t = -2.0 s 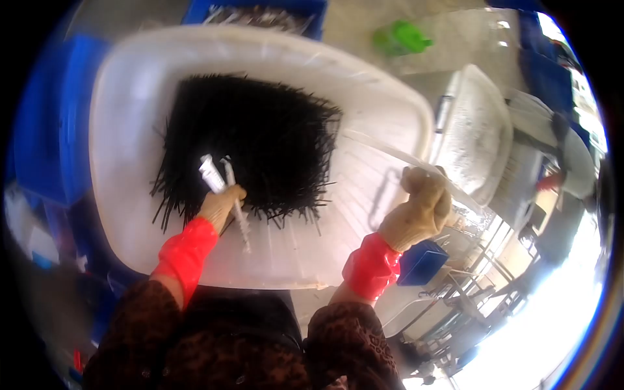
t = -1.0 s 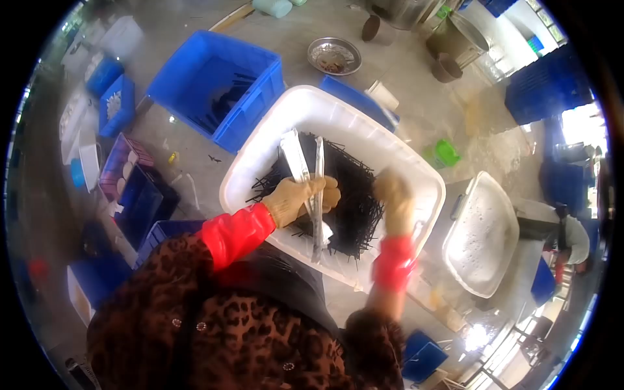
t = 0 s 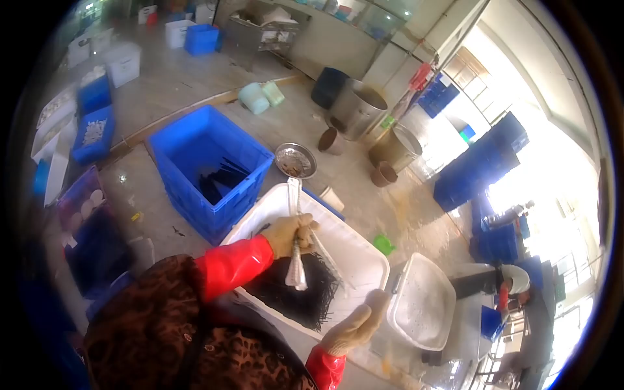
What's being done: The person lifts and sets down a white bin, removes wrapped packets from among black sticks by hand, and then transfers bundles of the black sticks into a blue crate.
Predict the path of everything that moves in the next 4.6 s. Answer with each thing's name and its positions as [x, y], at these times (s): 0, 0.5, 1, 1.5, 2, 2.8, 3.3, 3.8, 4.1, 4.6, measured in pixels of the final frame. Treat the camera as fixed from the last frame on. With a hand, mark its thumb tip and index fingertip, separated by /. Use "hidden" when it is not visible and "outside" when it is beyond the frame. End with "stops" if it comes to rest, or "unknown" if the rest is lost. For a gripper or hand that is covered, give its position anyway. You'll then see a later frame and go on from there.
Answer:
bunch of white wrapped straw packets: [295, 234] [320, 274] [330, 284] [316, 249] [343, 161] [317, 147] [314, 152] [290, 157] [292, 159] [316, 178]
left hand: [316, 223]/[319, 237] [322, 293]/[317, 298] [329, 302]/[325, 309] [325, 257]/[323, 265] [343, 172]/[336, 175] [323, 153]/[321, 155] [322, 154]/[324, 162] [298, 151]/[307, 155] [298, 154]/[304, 163] [328, 173]/[329, 185]
right hand: [364, 305]/[376, 294] [357, 274]/[346, 264] [359, 256]/[349, 256] [363, 286]/[359, 289] [311, 288]/[311, 290] [297, 216]/[303, 220] [320, 164]/[322, 168] [325, 187]/[336, 191] [293, 184]/[294, 188] [330, 218]/[333, 219]

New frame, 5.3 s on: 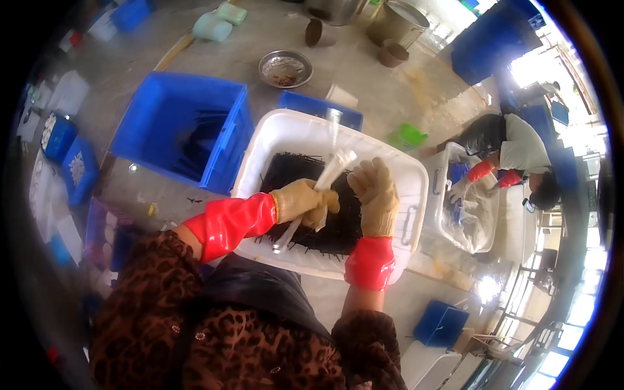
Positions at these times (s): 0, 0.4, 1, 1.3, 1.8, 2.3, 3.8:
bunch of white wrapped straw packets: [314, 198] [299, 172] [325, 185] [313, 222] [298, 157] [312, 165] [352, 173]
left hand: [335, 201]/[332, 215] [323, 166]/[324, 180] [350, 186]/[347, 204] [322, 248]/[314, 255] [299, 138]/[307, 140] [327, 155]/[333, 164] [364, 190]/[372, 193]
right hand: [389, 179]/[376, 169] [318, 209]/[314, 209] [380, 190]/[378, 178] [346, 180]/[337, 177] [353, 207]/[347, 203] [320, 216]/[325, 213] [369, 200]/[387, 193]

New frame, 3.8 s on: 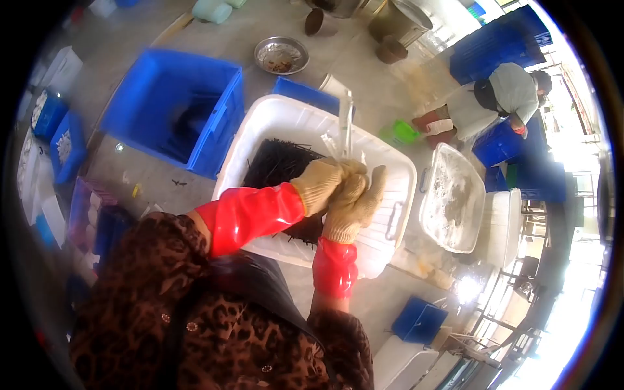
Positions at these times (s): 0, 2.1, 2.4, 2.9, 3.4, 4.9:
bunch of white wrapped straw packets: [344, 156] [257, 178] [278, 162] [314, 205] [260, 191] hidden
left hand: [357, 174]/[364, 178] [270, 167]/[264, 179] [287, 149]/[295, 159] [324, 186]/[326, 184] [267, 196]/[267, 205] [353, 68]/[348, 70]
right hand: [361, 185]/[380, 179] [377, 184]/[375, 186] [291, 199]/[287, 204] [340, 202]/[352, 191] [327, 151]/[323, 150] [382, 181]/[379, 183]

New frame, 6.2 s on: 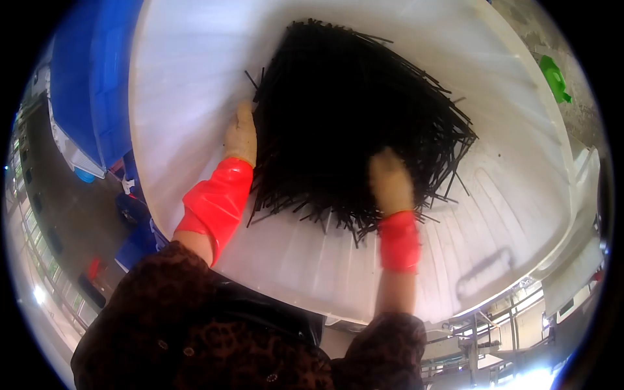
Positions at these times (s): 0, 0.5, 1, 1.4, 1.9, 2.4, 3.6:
bundle of black straws: hidden hidden [328, 140] [323, 109] [319, 122] [373, 128] [374, 147]
left hand: [260, 116]/[255, 110] [227, 156]/[229, 136] [288, 112]/[285, 115] [296, 87]/[302, 88] [293, 104]/[299, 102] [362, 126]/[361, 113] [379, 151]/[373, 149]
right hand: [375, 170]/[380, 162] [400, 194]/[419, 189] [393, 143]/[402, 149] [359, 127]/[373, 113] [357, 138]/[355, 124] [394, 143]/[401, 130] [389, 164]/[395, 152]

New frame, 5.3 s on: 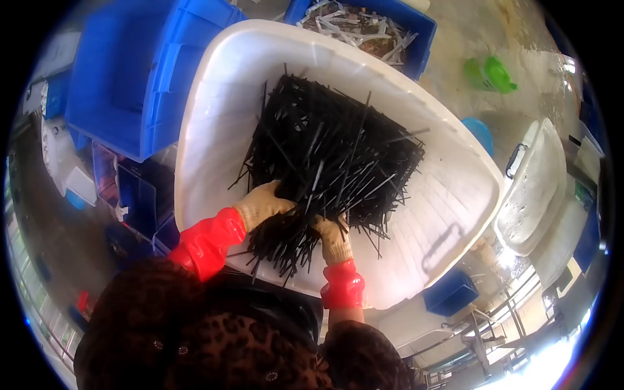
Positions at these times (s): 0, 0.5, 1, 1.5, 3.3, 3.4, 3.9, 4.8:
bundle of black straws: [310, 195] [320, 169] [340, 138] [342, 140] [126, 71] [129, 70] [129, 70] hidden
left hand: [303, 212]/[299, 195] [309, 182]/[318, 171] [322, 159]/[337, 150] [334, 157]/[343, 148] [103, 90]/[107, 81] [101, 84]/[105, 77] [201, 146]/[207, 139] [259, 133]/[249, 129]
right hand: [320, 225]/[309, 210] [333, 196]/[322, 191] [347, 165]/[338, 160] [350, 156]/[354, 142] [115, 109]/[127, 89] [96, 102]/[114, 82] [359, 218]/[370, 217] [342, 171]/[354, 167]

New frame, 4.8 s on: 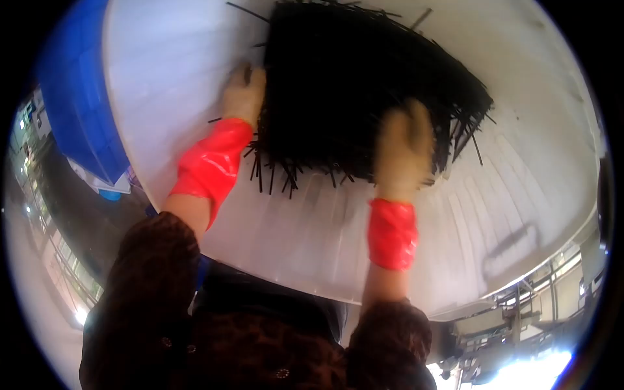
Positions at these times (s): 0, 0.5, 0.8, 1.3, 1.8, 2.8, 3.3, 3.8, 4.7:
bundle of black straws: hidden [330, 101] [313, 114] [324, 122] [302, 115] [326, 119] [321, 171] [340, 112] [347, 121]
left hand: [257, 79]/[247, 77] [264, 73]/[265, 75] [265, 99]/[273, 86] [274, 87]/[290, 72] [256, 127]/[263, 105] [308, 109]/[314, 103] [299, 201]/[310, 171] [324, 125]/[314, 100] [325, 147]/[341, 143]
right hand: [392, 126]/[411, 118] [412, 127]/[408, 130] [387, 143]/[393, 138] [399, 149]/[392, 147] [373, 115]/[358, 106] [360, 124]/[358, 123] [344, 188]/[344, 174] [360, 126]/[370, 114] [353, 137]/[346, 122]

